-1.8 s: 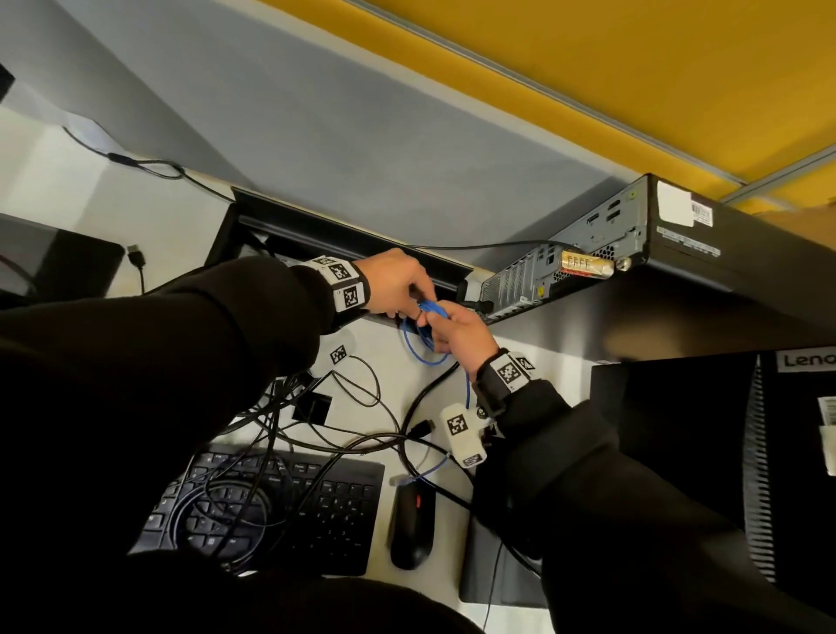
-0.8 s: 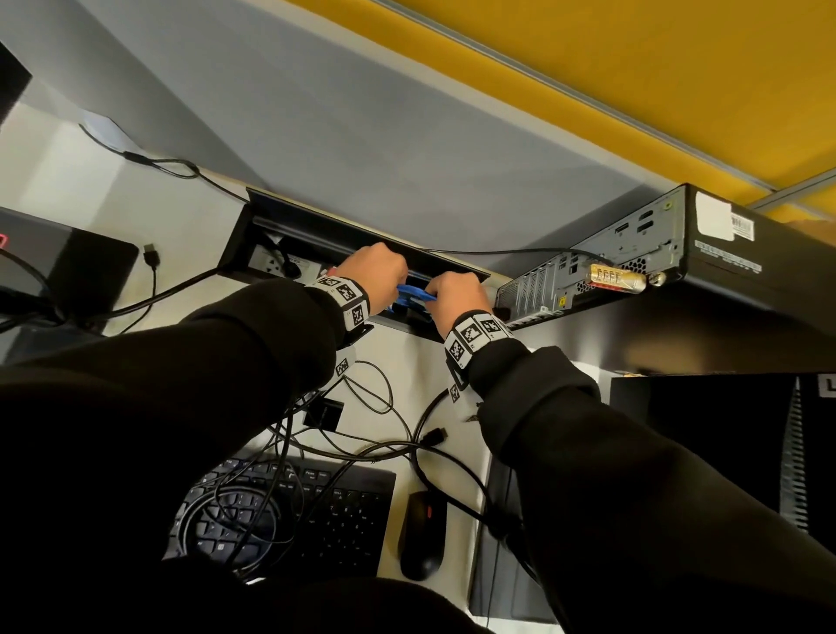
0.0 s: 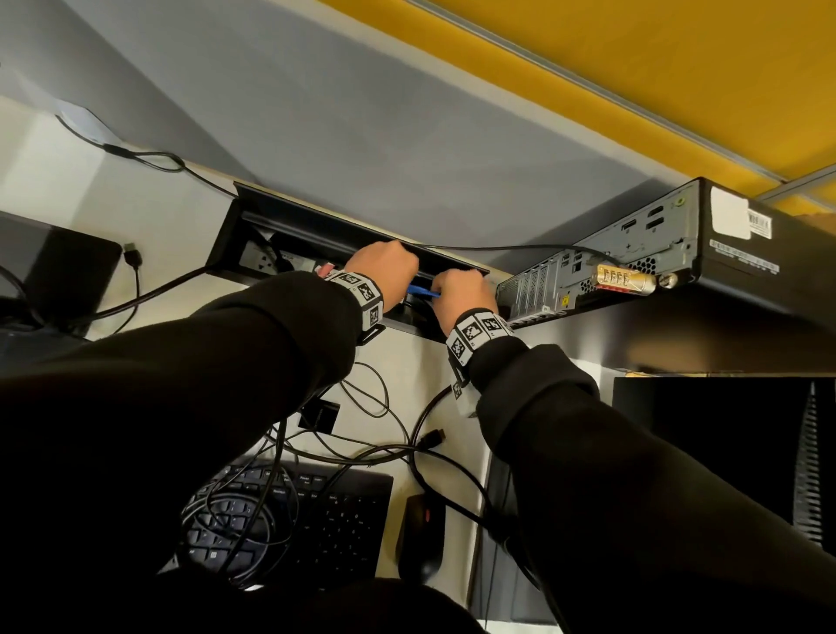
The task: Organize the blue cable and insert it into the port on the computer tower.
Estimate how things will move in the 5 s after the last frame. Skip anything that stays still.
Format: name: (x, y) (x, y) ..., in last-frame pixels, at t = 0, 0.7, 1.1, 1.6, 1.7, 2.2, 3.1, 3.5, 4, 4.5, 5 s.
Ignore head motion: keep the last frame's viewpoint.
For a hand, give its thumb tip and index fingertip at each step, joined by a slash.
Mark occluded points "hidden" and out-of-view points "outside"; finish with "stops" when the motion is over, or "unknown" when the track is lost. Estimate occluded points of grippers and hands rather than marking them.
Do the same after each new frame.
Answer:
blue network cable: (419, 292) (419, 293) (423, 297) (429, 302) (430, 303) (428, 309) (432, 305) (478, 303) (519, 301) hidden hidden
left hand: (394, 283)/(397, 281) (391, 297)/(407, 293) (406, 298)/(414, 278) (400, 300)/(399, 288) (405, 303)/(405, 288) (397, 290)/(404, 293) (408, 331)/(430, 318) (450, 308)/(483, 289) (499, 304)/(508, 305) (558, 252)/(542, 267) (568, 256)/(552, 270)
right hand: (442, 295)/(431, 291) (437, 300)/(435, 290) (439, 307)/(426, 306) (436, 307)/(428, 298) (443, 305)/(426, 291) (471, 344)/(467, 323) (470, 333)/(478, 331) (494, 309)/(503, 311) (536, 309)/(531, 294) (701, 221)/(739, 180) (679, 238)/(739, 194)

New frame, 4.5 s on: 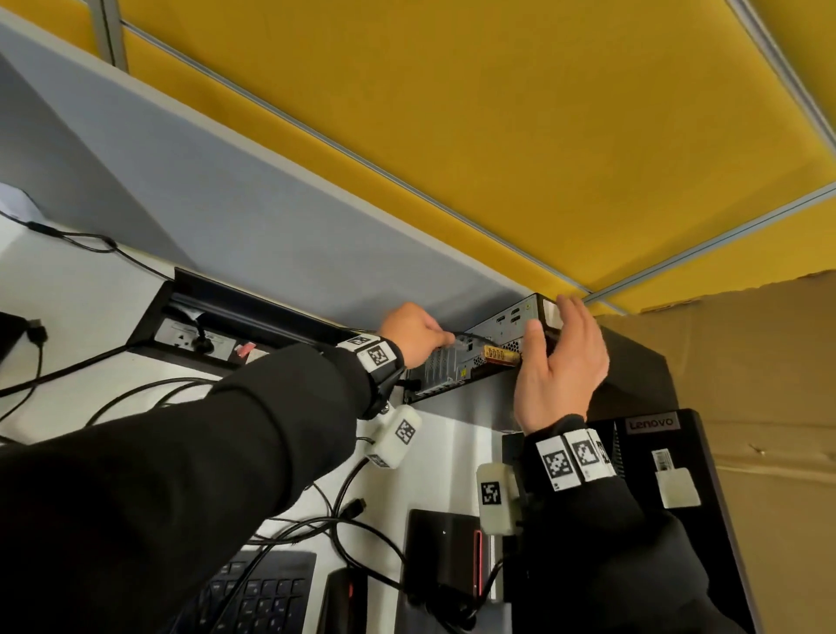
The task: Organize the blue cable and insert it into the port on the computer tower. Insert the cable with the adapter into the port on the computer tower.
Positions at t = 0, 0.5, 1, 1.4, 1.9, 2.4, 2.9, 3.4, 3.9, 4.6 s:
long black video cable: hidden hidden hidden hidden hidden hidden hidden (225, 422) (225, 422) (207, 424)
black video adapter: (240, 496) (240, 496) (240, 496) (240, 496) (240, 496) (240, 496) (240, 496) (240, 496) (240, 494) (305, 504)
left hand: (455, 336)/(444, 347) (462, 339)/(451, 349) (455, 339)/(457, 349) (304, 372)/(318, 375) (316, 397)/(337, 372) (337, 410)/(346, 393) (331, 405)/(348, 387) (289, 396)/(305, 392) (226, 502)/(211, 492) (143, 485)/(164, 486)
right hand: (536, 319)/(554, 296) (527, 329)/(556, 304) (473, 344)/(556, 305) (480, 342)/(550, 308) (366, 405)/(367, 390) (361, 423)/(357, 406) (368, 424)/(360, 409) (325, 475)/(321, 473) (258, 500)/(264, 476) (311, 509)/(319, 505)

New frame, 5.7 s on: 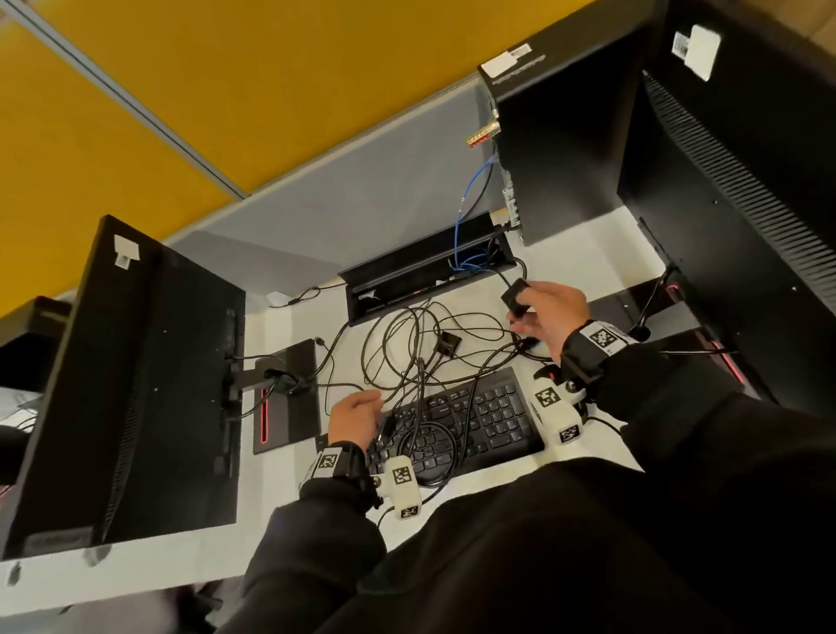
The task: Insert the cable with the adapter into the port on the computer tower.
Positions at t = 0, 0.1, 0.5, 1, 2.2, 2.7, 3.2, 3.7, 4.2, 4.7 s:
long black video cable: (395, 320) (391, 322) (385, 321) (355, 334) (383, 326) (394, 316) (394, 316) (384, 349) (350, 312) (367, 277)
black video adapter: (517, 297) (509, 312) (494, 358) (441, 364) hidden (499, 370) stops
coiled black cable: (427, 452) (427, 452) (427, 452) (416, 446) (434, 442) (448, 448) (455, 458) stops
left hand: (382, 405)/(386, 395) (383, 427)/(387, 416) (407, 434)/(400, 433) (290, 344)/(299, 352) (318, 404)/(307, 396) (356, 413)/(363, 412) (368, 406)/(374, 392) (333, 363)/(344, 368) (264, 340)/(270, 354) (309, 302)/(324, 319)
right hand: (520, 300)/(518, 287) (509, 315)/(510, 301) (502, 361)/(483, 346) (410, 342)/(416, 348) (451, 372)/(465, 376) (508, 340)/(512, 347) (450, 350)/(452, 296) (397, 345)/(398, 347) (410, 328)/(421, 329) (341, 285)/(364, 289)

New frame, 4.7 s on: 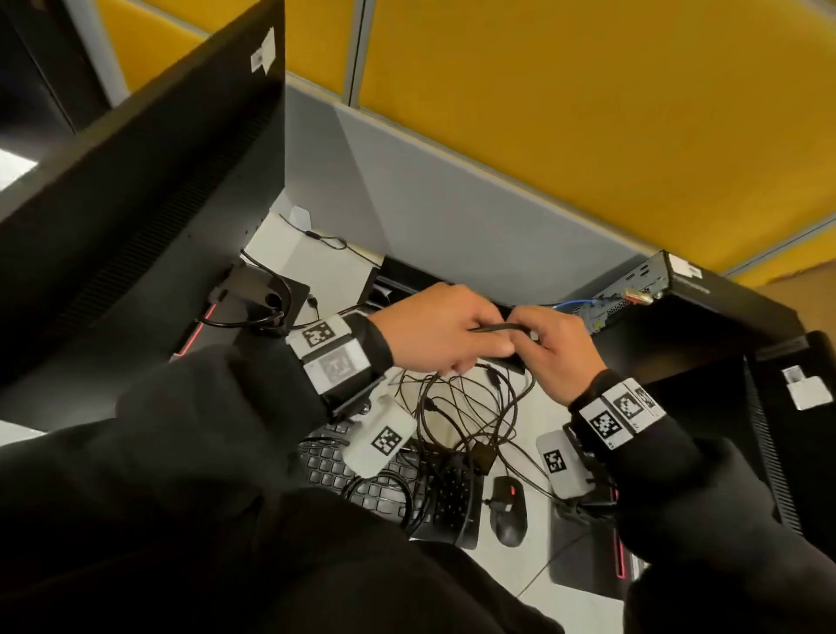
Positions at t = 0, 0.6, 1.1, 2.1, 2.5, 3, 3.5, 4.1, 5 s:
long black video cable: (503, 327) (463, 222) (554, 369) (442, 242) (489, 244) (478, 155) (447, 360) (401, 305) (451, 282)
black video adapter: (418, 425) (418, 425) (418, 425) (418, 425) (418, 425) (418, 425) (418, 425) (416, 408) (567, 355)
left hand: (510, 337)/(494, 354) (330, 249)/(359, 246) (568, 368)/(568, 329) (373, 242)/(386, 235) (407, 248)/(431, 251) (333, 247)/(337, 238) (444, 358)/(435, 345) (384, 295)/(393, 316) (425, 286)/(453, 287)
right hand: (506, 328)/(510, 343) (542, 356)/(533, 373) (557, 375)/(558, 394) (532, 431)/(535, 432) (477, 408)/(474, 378) (587, 308)/(576, 332) (450, 385)/(458, 396) (405, 404)/(416, 388) (577, 338)/(562, 335)

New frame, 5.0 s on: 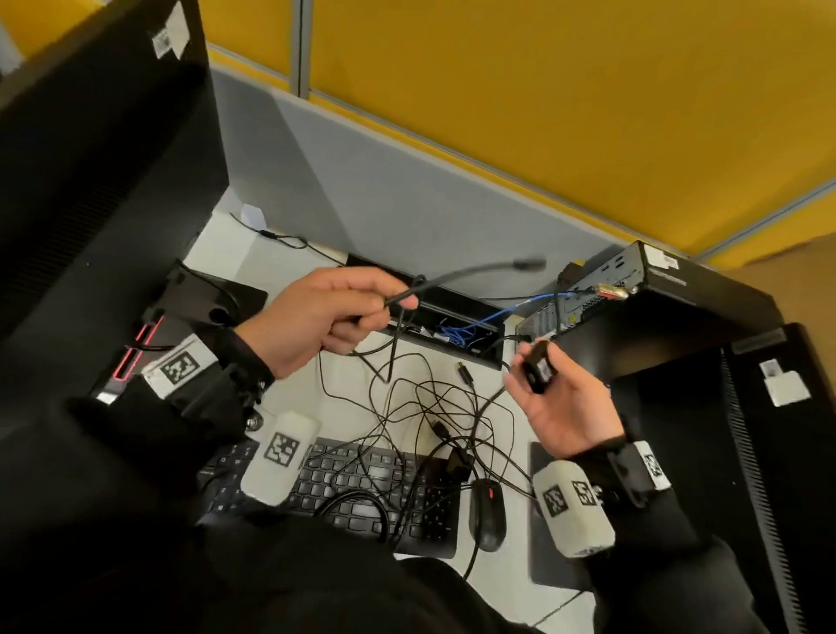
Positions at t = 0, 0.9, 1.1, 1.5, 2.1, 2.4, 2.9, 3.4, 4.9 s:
long black video cable: (411, 290) (388, 349) (386, 337) (385, 341) (383, 342) (375, 340) (379, 352) (381, 333) (500, 218)
black video adapter: (537, 367) (457, 350) (479, 325) (467, 317) (465, 326) (460, 329) (455, 339) (446, 310) (499, 355)
left hand: (377, 303)/(408, 303) (417, 321)/(428, 342) (394, 324)/(408, 345) (391, 337)/(406, 341) (380, 333)/(383, 368) (377, 325)/(382, 364) (384, 341)/(378, 381) (383, 322)/(389, 354) (450, 212)/(431, 241)
right hand: (548, 347)/(532, 344) (464, 322)/(450, 317) (490, 305)/(461, 312) (480, 303)/(452, 315) (463, 332)/(452, 312) (455, 334)/(444, 318) (451, 340)/(439, 325) (440, 313)/(431, 298) (426, 359)/(434, 342)

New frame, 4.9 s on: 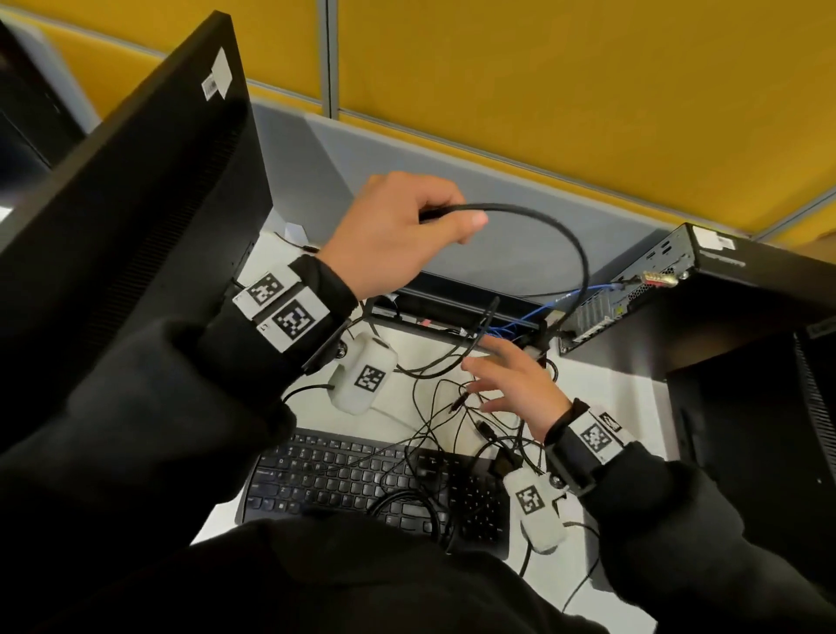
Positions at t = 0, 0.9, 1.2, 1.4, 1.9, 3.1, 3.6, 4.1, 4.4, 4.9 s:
long black video cable: (529, 212) (504, 189) (528, 183) (514, 160) (548, 204) (471, 199) (408, 250) (403, 254) (411, 258) (392, 267)
black video adapter: (537, 349) (517, 399) (531, 409) (525, 387) (504, 411) (478, 366) hidden hidden hidden hidden
left hand: (479, 211)/(462, 241) (342, 326)/(349, 315) (388, 411)/(399, 379) (352, 402)/(342, 361) (375, 400)/(397, 406) (426, 325)/(421, 340) (406, 345)/(420, 348) (322, 352)/(340, 318) (347, 371)/(352, 369) (358, 373)/(358, 349)
right hand: (466, 358)/(473, 341) (456, 313)/(482, 333) (511, 250)/(539, 294) (566, 237)/(592, 287) (577, 245)/(595, 283) (552, 204)/(536, 206) (414, 302)/(401, 323) (455, 293)/(457, 319) (441, 289)/(433, 306) (417, 302)/(401, 289)

